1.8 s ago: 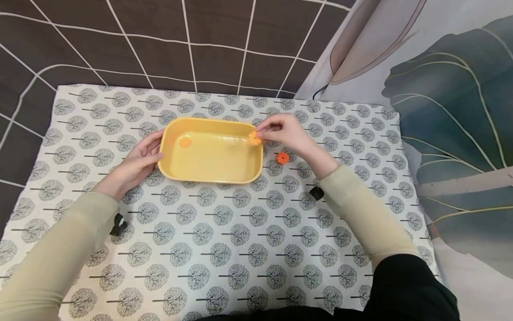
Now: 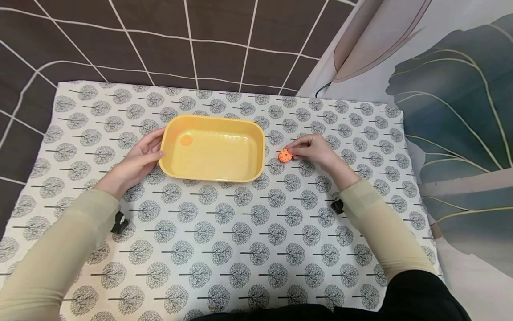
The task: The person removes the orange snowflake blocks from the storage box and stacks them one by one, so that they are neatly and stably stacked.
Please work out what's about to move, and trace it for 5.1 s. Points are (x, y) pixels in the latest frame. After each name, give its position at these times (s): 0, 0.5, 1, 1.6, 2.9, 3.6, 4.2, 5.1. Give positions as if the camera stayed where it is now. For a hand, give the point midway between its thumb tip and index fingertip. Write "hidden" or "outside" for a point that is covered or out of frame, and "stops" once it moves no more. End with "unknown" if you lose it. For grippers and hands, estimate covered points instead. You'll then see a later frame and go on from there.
right hand: (292, 150) (291, 150) (287, 140) (239, 134) (187, 139) (185, 138) (186, 144) (191, 149)

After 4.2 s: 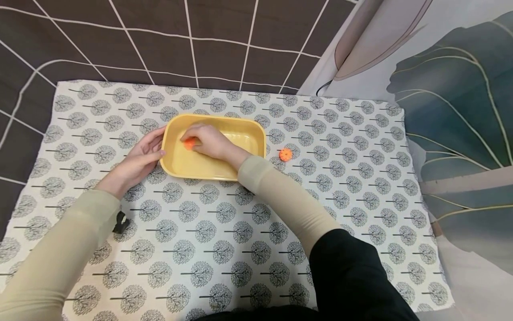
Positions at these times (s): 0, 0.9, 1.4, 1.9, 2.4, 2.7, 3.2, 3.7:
orange snowflake block: (190, 143) (194, 146) (202, 147) (215, 142) (245, 141) (262, 142) (282, 146) (287, 151)
right hand: (187, 144) (191, 149) (201, 144) (216, 138) (248, 136) (265, 138) (287, 142) (292, 147)

